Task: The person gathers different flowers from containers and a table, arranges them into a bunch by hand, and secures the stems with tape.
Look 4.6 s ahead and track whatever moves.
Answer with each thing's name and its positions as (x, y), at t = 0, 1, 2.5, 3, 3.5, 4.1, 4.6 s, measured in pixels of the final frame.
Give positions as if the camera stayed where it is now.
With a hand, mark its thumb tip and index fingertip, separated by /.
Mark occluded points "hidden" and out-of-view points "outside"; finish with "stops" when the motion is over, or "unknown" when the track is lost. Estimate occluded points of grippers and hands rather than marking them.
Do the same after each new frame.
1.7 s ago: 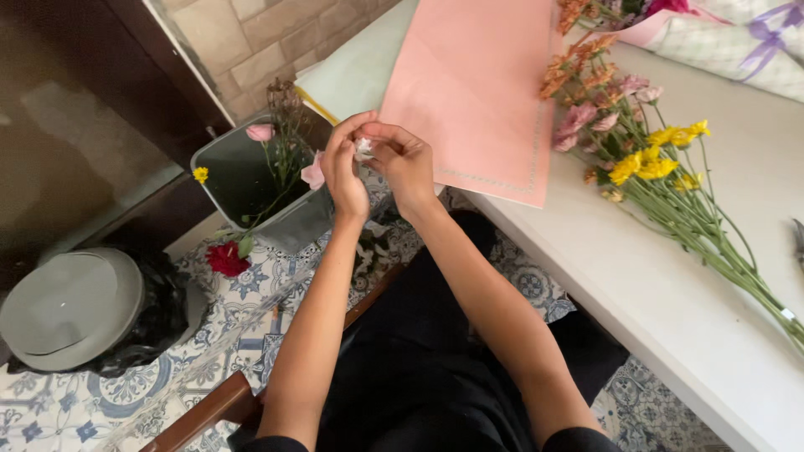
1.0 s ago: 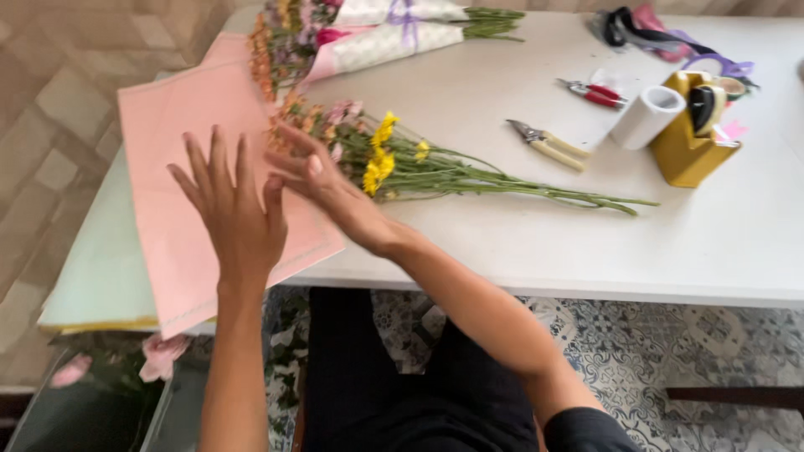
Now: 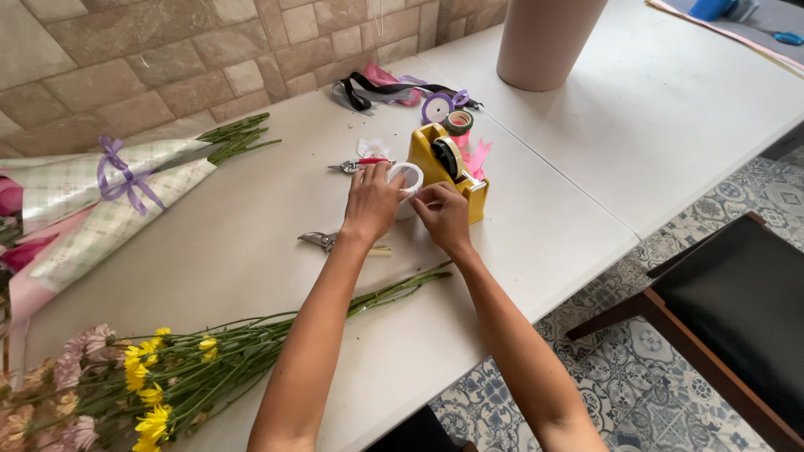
bunch of yellow, pink and orange flowers: (207, 370) (207, 370) (202, 380) (186, 382) stops
white tissue roll: (403, 185) (404, 186) (392, 201) stops
piece of white tissue: hidden (423, 224) (436, 308) (425, 313) (415, 322) (431, 303) (490, 280)
left hand: (405, 193)/(399, 186) (405, 210)/(402, 191) (413, 323)/(403, 303) (407, 326)/(401, 305) (408, 328)/(401, 307) stops
right hand: (412, 200)/(417, 198) (418, 215)/(422, 213) (449, 287)/(433, 296) (428, 315)/(449, 307) (421, 324)/(416, 322) (441, 297)/(436, 295) (503, 262)/(503, 261)

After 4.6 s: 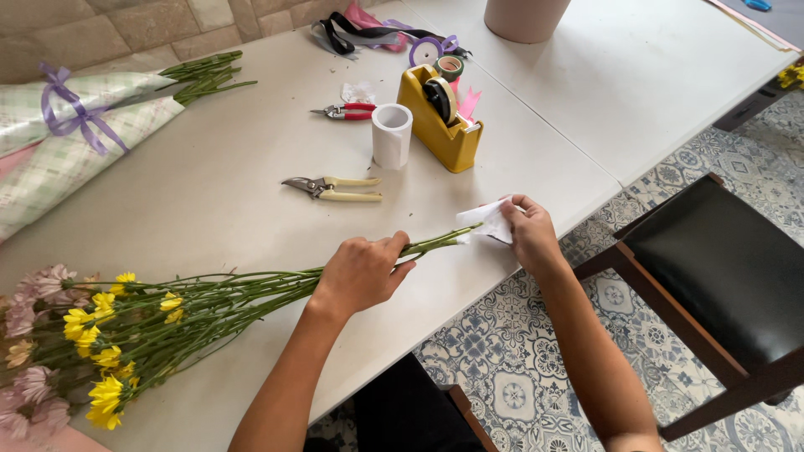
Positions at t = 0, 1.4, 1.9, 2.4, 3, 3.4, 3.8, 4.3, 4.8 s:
piece of white tissue: (487, 221) (467, 237) (479, 225) (447, 241) (473, 222) (459, 243) (465, 243) (416, 247) (405, 263)
left hand: (406, 264)/(399, 248) (406, 264)/(401, 249) (406, 263)/(399, 247) (408, 258)/(400, 245) (407, 256)/(399, 245) (412, 260)/(402, 249) (402, 246)/(395, 249) (379, 267)/(387, 236) (377, 264)/(393, 230)
right hand: (502, 203)/(501, 202) (463, 225)/(464, 218) (489, 224)/(497, 219) (460, 242)/(447, 224) (473, 234)/(472, 230) (464, 248)/(448, 244) (465, 243)/(457, 239) (427, 240)/(424, 244) (404, 247)/(403, 256)

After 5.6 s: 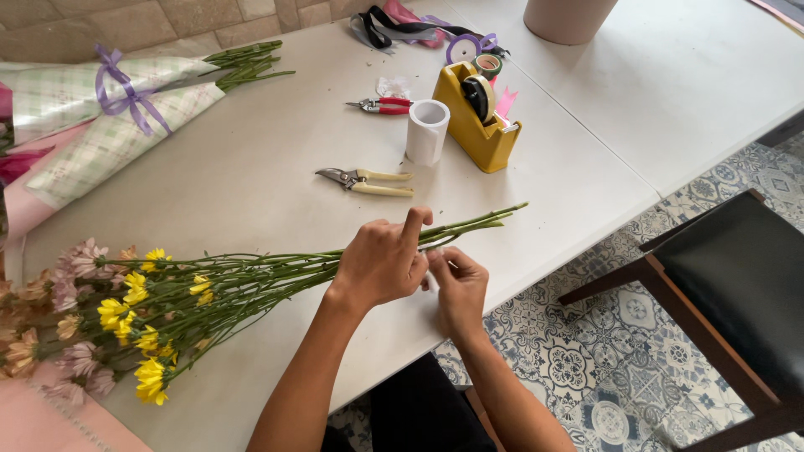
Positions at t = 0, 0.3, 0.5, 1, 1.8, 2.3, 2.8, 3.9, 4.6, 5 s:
bunch of yellow, pink and orange flowers: (216, 295) (215, 296) (216, 296) (216, 295) (213, 285) (216, 290) (216, 288) (226, 270) (222, 278) (229, 274)
piece of white tissue: (432, 255) (439, 265) (434, 263) (446, 243) (499, 237) (515, 236) (508, 224) (468, 211) (479, 207) (490, 220)
left hand: (411, 252)/(427, 220) (409, 251)/(427, 219) (409, 252)/(427, 220) (426, 252)/(432, 227) (435, 250)/(426, 244) (434, 251)/(427, 247) (433, 242)/(425, 241) (431, 249)/(411, 219) (404, 248)/(400, 235) (384, 245)/(389, 233)
right hand: (428, 249)/(424, 261) (438, 251)/(435, 248) (438, 248)/(433, 256) (452, 251)/(453, 236) (496, 232)/(491, 233) (522, 225)/(516, 216) (526, 213)/(510, 196) (471, 209)/(475, 190) (485, 205)/(487, 193) (481, 213)/(480, 212)

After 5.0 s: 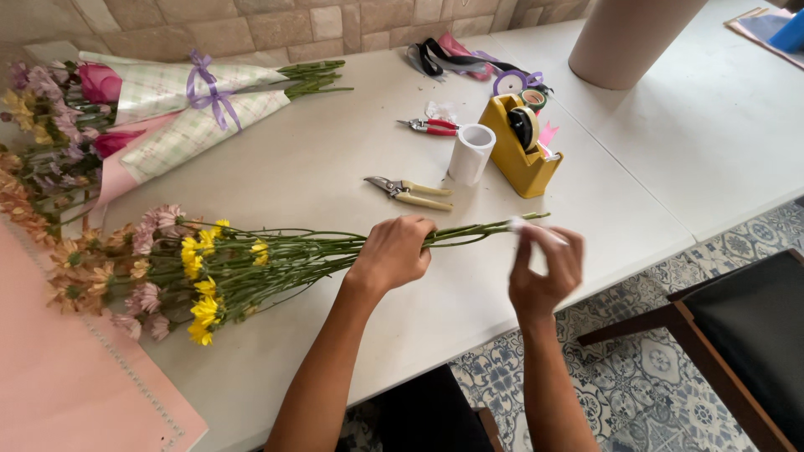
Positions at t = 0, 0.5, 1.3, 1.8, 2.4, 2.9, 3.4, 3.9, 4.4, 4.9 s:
bunch of yellow, pink and orange flowers: (274, 261) (281, 267) (287, 267) (286, 267) (286, 263) (283, 243) (293, 255) stops
piece of white tissue: (530, 235) (450, 247) (481, 250) (507, 253) (535, 236) (578, 242) hidden hidden hidden hidden
left hand: (424, 249)/(429, 239) (428, 264)/(433, 260) (439, 283)/(438, 262) (441, 281)/(438, 264) (440, 263)/(444, 243) (425, 235)/(430, 219) (403, 308)/(403, 262) outside outside outside
right hand: (522, 228)/(521, 226) (464, 245)/(457, 244) (492, 254)/(484, 255) (520, 254)/(508, 254) (543, 239)/(538, 229) (576, 253)/(571, 246) (403, 294)/(400, 283) outside outside outside

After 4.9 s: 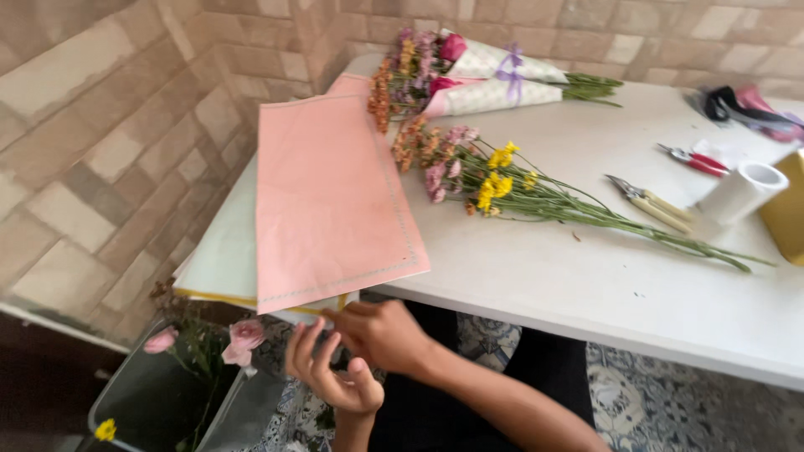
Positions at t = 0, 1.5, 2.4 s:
bunch of yellow, pink and orange flowers: (546, 201) (578, 138) (580, 143)
left hand: (355, 362)/(336, 335) (582, 168)/(577, 164) (584, 154)/(583, 145)
right hand: (342, 327)/(320, 316) (560, 231)/(569, 217) (573, 177)/(566, 176)

